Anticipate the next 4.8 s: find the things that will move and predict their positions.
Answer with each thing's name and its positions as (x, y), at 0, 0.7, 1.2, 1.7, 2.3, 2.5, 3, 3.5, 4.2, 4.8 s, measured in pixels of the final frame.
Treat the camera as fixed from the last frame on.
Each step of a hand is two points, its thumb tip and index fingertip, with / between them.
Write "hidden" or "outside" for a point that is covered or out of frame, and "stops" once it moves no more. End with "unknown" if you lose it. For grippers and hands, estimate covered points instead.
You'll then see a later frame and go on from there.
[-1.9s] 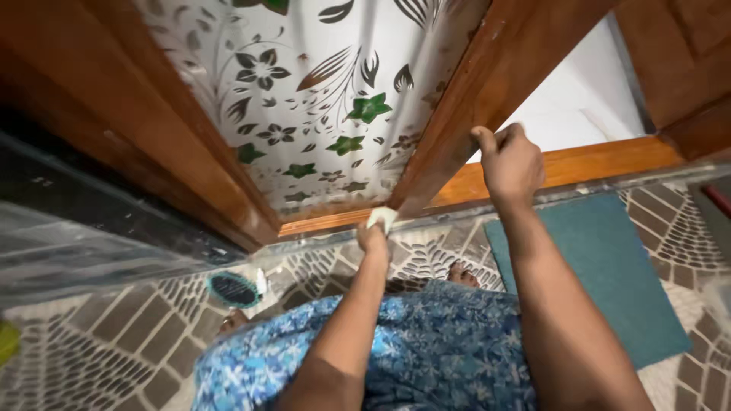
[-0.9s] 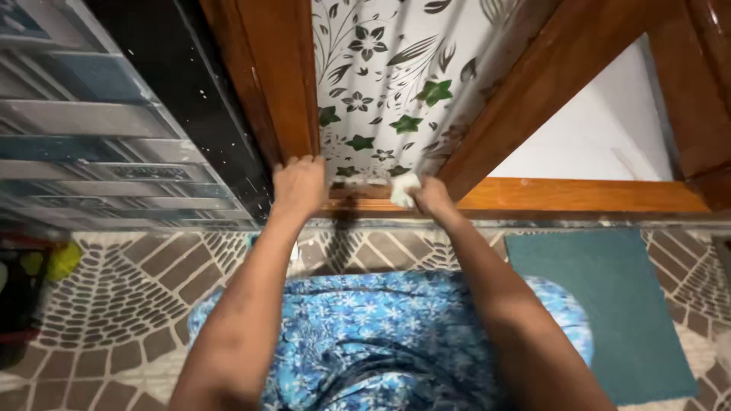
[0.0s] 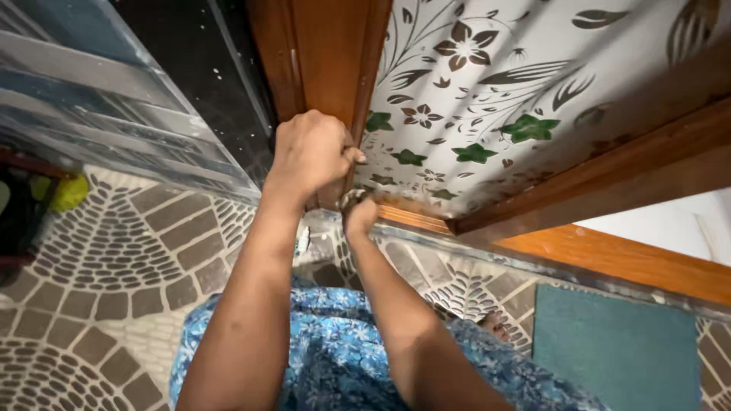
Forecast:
small white cloth: (352, 199) (388, 210) (441, 220) (396, 208) (457, 221) (452, 225) (411, 212) (401, 200) (403, 214) (397, 195)
right hand: (370, 197)/(367, 197) (399, 208)/(403, 209) (437, 213)/(437, 209) (404, 203)/(398, 196) (473, 218)/(473, 219) (459, 218)/(458, 220) (414, 207)/(421, 210) (397, 203)/(402, 199) (402, 205)/(399, 201) (402, 190)/(400, 185)

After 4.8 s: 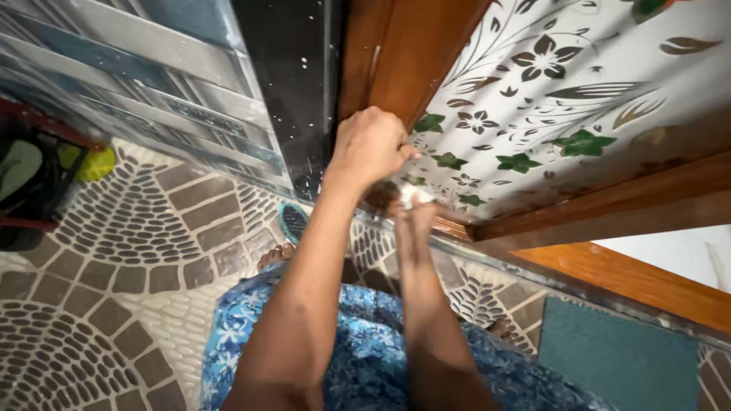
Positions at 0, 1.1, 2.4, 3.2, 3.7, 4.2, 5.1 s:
small white cloth: (415, 195) (375, 193) (452, 225) (455, 220) (536, 191) (457, 223) (428, 161)
right hand: (419, 191)/(418, 186) (383, 192)/(388, 188) (454, 219)/(458, 218) (469, 208)/(467, 198) (526, 193)/(538, 194) (447, 230)/(464, 225) (433, 178)/(436, 162)

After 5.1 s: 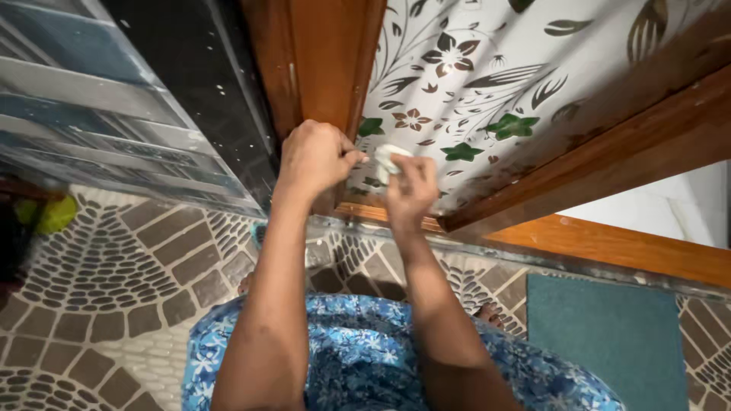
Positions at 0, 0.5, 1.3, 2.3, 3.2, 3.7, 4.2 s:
small white cloth: (391, 160) (461, 205) (500, 178) (368, 172) (368, 185) (368, 198) (374, 198)
left hand: (365, 158)/(355, 151) (369, 160)/(358, 152) (365, 158)/(356, 152) (353, 161)/(359, 152) (353, 153)/(359, 145) stops
right hand: (399, 176)/(398, 159) (463, 201)/(475, 201) (495, 183)/(505, 175) (366, 194)/(363, 187) (365, 205)/(366, 197) (365, 213)/(364, 202) (363, 215)/(364, 208)

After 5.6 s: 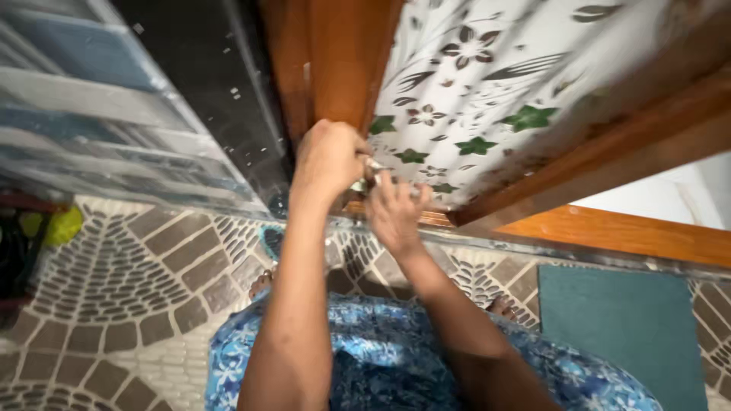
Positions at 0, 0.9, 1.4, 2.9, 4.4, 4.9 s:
small white cloth: (370, 175) (429, 196) (416, 182) (439, 208) (369, 203) (397, 211)
right hand: (373, 199)/(376, 186) (433, 198)/(429, 190) (412, 199)/(407, 182) (436, 204)/(441, 200) (365, 227)/(359, 215) (391, 222)/(388, 212)

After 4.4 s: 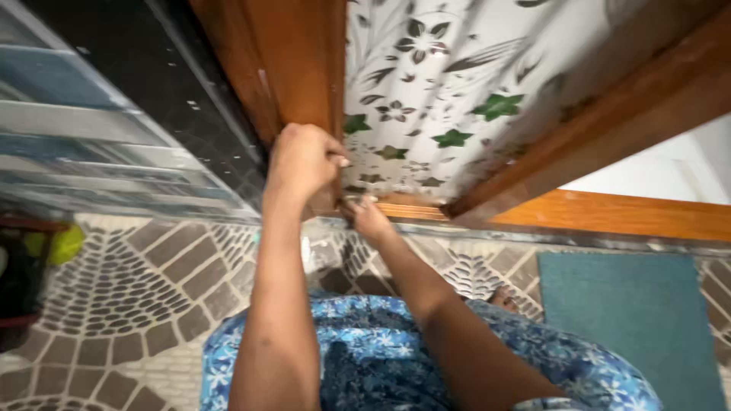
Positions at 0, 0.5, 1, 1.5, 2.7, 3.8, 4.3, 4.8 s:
small white cloth: (363, 200) (391, 206) (445, 221) (341, 217) (386, 216) (436, 214) (438, 215) (477, 189)
right hand: (360, 224)/(354, 212) (386, 218)/(382, 208) (443, 212)/(452, 209) (346, 212)/(351, 207) (389, 227)/(385, 219) (426, 235)/(427, 218) (440, 220)/(443, 212) (445, 204)/(452, 192)

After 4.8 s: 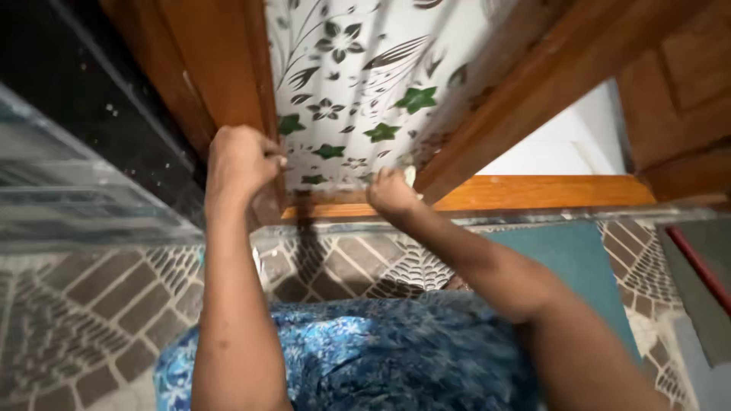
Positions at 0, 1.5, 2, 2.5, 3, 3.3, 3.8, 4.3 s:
small white cloth: (409, 178) (345, 240) (407, 179) (396, 207) (436, 110) (387, 206) (437, 165) (417, 182)
left hand: (283, 161)/(279, 147) (279, 160)/(276, 149) (393, 182)/(393, 174) (394, 199)/(391, 198) (431, 112)/(425, 105) (388, 204)/(380, 199) (434, 157)/(428, 155) (408, 185)/(402, 177)
right hand: (382, 197)/(387, 185) (343, 239)/(347, 229) (429, 170)/(440, 161) (495, 165)/(508, 152) (509, 154)/(518, 145) (496, 150)/(538, 110) (504, 153)/(547, 107) (512, 151)/(540, 112)

